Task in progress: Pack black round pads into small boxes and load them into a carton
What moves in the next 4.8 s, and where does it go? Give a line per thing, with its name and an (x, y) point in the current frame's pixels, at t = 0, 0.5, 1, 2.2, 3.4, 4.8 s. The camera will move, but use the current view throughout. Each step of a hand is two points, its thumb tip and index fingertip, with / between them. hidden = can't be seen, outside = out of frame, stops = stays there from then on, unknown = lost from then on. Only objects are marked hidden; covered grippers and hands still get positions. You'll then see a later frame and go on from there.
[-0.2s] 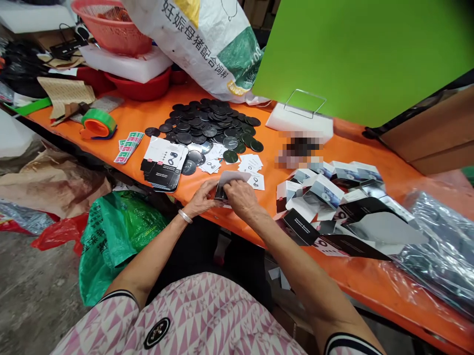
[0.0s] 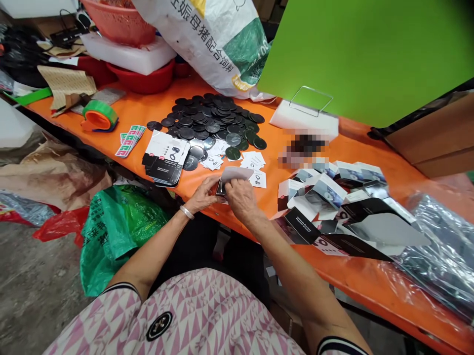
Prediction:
small black and white box: (227, 185) (227, 191) (233, 187) (226, 190) (232, 195) (303, 243)
left hand: (226, 203)/(226, 180) (225, 203)/(225, 180) (216, 183)/(227, 177) (226, 201)/(226, 178) (231, 206)/(229, 185) (229, 186)/(224, 174)
right hand: (228, 190)/(227, 190) (237, 187)/(231, 184) (250, 188)/(244, 183) (233, 193)/(228, 184) (240, 205)/(235, 191) (305, 251)/(309, 236)

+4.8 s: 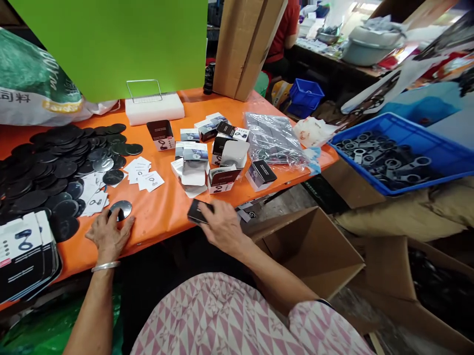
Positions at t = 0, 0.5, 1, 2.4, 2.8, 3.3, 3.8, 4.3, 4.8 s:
small black and white box: (200, 212) (252, 178) (253, 183) stops
small black and white box: (193, 175) (193, 175) (193, 175) (95, 238) (85, 239) (104, 240) (106, 239) (144, 223) (145, 221)
black round pad: (121, 209) (121, 209) (147, 221) hidden (151, 219) (151, 219) (147, 225) (131, 223) hidden
small white instruction card: hidden hidden hidden (134, 192) (145, 187) (154, 194) (150, 217) (131, 215) hidden
left hand: (131, 216)/(120, 209) (133, 217)/(124, 211) (147, 230)/(145, 219) (127, 245)/(77, 247) (103, 249)/(81, 243) (107, 262)/(98, 242) (114, 258)/(105, 242) (143, 244)/(138, 219) (144, 246)/(140, 224)
right hand: (206, 215)/(201, 203) (243, 184)/(253, 173) (173, 226)/(169, 215) (107, 225)/(101, 228) (141, 192)/(144, 188) (152, 201)/(149, 189) (156, 220)/(153, 212) (133, 219)/(133, 222) (139, 219)/(144, 222)

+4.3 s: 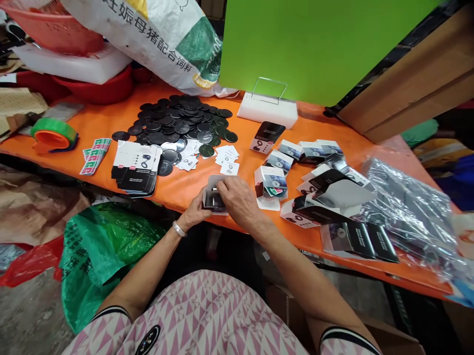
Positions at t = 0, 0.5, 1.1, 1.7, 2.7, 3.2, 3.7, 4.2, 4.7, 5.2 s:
small black and white box: (216, 196) (217, 195) (219, 194) (221, 195) (215, 201) (215, 199) (215, 199) (223, 202) (331, 254) (337, 223)
small black and white box: (306, 212) (306, 212) (306, 212) (306, 212) (306, 212) (306, 212) (306, 212) (306, 212) (309, 208) (243, 198)
left hand: (210, 213)/(216, 191) (210, 214)/(215, 195) (209, 213)/(217, 190) (216, 193)/(219, 182) (218, 213)/(215, 192) (219, 212)/(217, 189) (221, 211)/(217, 186) (219, 210)/(216, 186) (308, 216)/(316, 202) (247, 189)/(244, 190)
right hand: (221, 190)/(217, 191) (221, 192)/(219, 196) (221, 195)/(221, 200) (227, 199)/(226, 181) (222, 212)/(215, 199) (224, 212)/(217, 198) (220, 215)/(216, 201) (238, 219)/(228, 203) (343, 270)/(344, 250) (328, 231)/(338, 222)

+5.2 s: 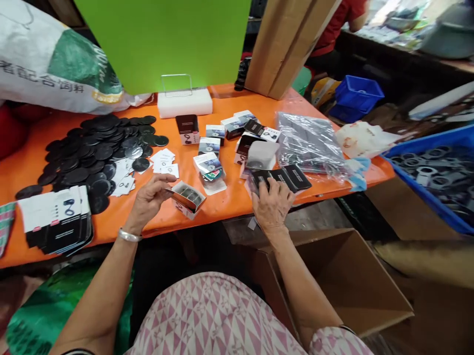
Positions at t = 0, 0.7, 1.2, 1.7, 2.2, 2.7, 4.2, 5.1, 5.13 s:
small black and white box: (186, 199) (151, 201) (153, 203) (155, 204) (160, 207) (159, 203) (173, 199) stops
small white instruction card: (169, 171) (169, 171) (168, 173) (172, 175) (142, 170) (163, 154) (168, 195) hidden hidden
black round pad: hidden hidden hidden hidden (138, 155) (154, 154) (169, 201) hidden hidden
left hand: (173, 193)/(172, 195) (161, 219)/(145, 208) (152, 218)/(146, 203) (151, 220)/(146, 203) (151, 221)/(146, 203) (153, 220)/(148, 201) (170, 222)/(165, 200) (145, 210)/(163, 197) (142, 207)/(163, 196)
right hand: (257, 193)/(260, 182) (173, 232)/(157, 227) (170, 177)/(172, 167) (174, 174)/(174, 177) (141, 174)/(143, 164) (157, 159)/(156, 158) (169, 197)/(171, 198) (184, 199)/(183, 187) (182, 202)/(181, 190)

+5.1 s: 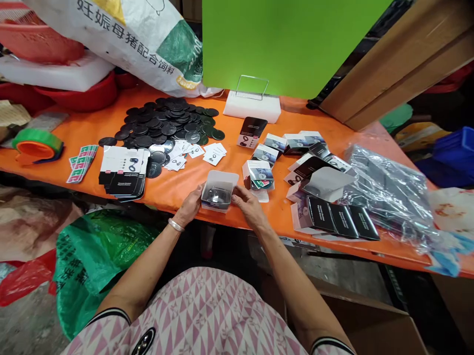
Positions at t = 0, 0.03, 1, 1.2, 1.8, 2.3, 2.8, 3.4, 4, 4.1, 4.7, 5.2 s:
small black and white box: (218, 191) (219, 191) (214, 196) (214, 196) (216, 194) (215, 194) (294, 200) (299, 208) stops
small black and white box: (258, 177) (258, 177) (258, 177) (258, 177) (258, 177) (258, 177) (258, 177) (262, 176) (237, 184) (228, 185) (208, 186) (210, 191)
left hand: (202, 188)/(216, 183) (200, 184)/(216, 182) (216, 208)/(213, 186) (216, 208)/(213, 187) (212, 192)/(213, 183) (211, 192)/(213, 182) (216, 197)/(215, 185) (258, 164)/(253, 156) (223, 195)/(219, 187) (215, 200)/(211, 194) (210, 201)/(201, 188) (207, 206)/(208, 185)
right hand: (237, 193)/(235, 182) (234, 195)/(232, 184) (221, 201)/(215, 190) (220, 203)/(215, 191) (221, 208)/(212, 195) (217, 205)/(217, 188) (284, 212)/(297, 200) (250, 199)/(272, 190) (228, 198)/(225, 182) (222, 202)/(212, 191) (225, 198)/(228, 179) (214, 201)/(220, 182)

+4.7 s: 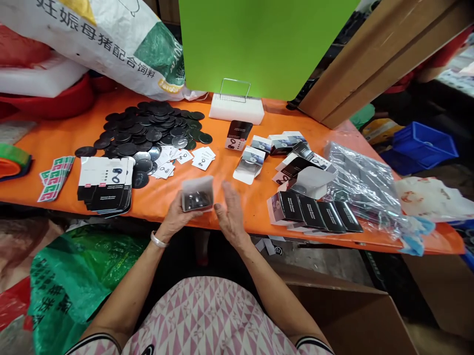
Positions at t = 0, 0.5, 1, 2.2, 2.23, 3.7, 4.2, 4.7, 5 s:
small black and white box: (197, 195) (199, 200) (200, 201) (197, 204) (197, 204) (189, 208) (189, 208) (189, 208) (193, 204)
black round pad: hidden hidden hidden (206, 161) (206, 161) (202, 195) (217, 186) (196, 236) (197, 191)
small white instruction card: hidden (199, 163) (199, 163) (208, 150) (209, 150) (206, 182) (223, 175) (192, 229) (196, 188)
small white instruction card: hidden hidden hidden hidden hidden (194, 179) (169, 169) (176, 163) (176, 163)
left hand: (200, 211)/(190, 197) (198, 217)/(196, 194) (175, 178)/(174, 169) (203, 168)/(204, 157) (203, 168)/(204, 156) (187, 185)/(191, 182) (170, 159)/(162, 153) (192, 234)/(191, 236) (196, 219)/(186, 190)
right hand: (214, 206)/(217, 187) (204, 210)/(209, 189) (220, 205)/(213, 197) (219, 203)/(210, 197) (219, 203)/(210, 197) (213, 192)/(207, 185) (226, 184)/(224, 180) (200, 236)/(200, 235) (207, 194)/(201, 194)

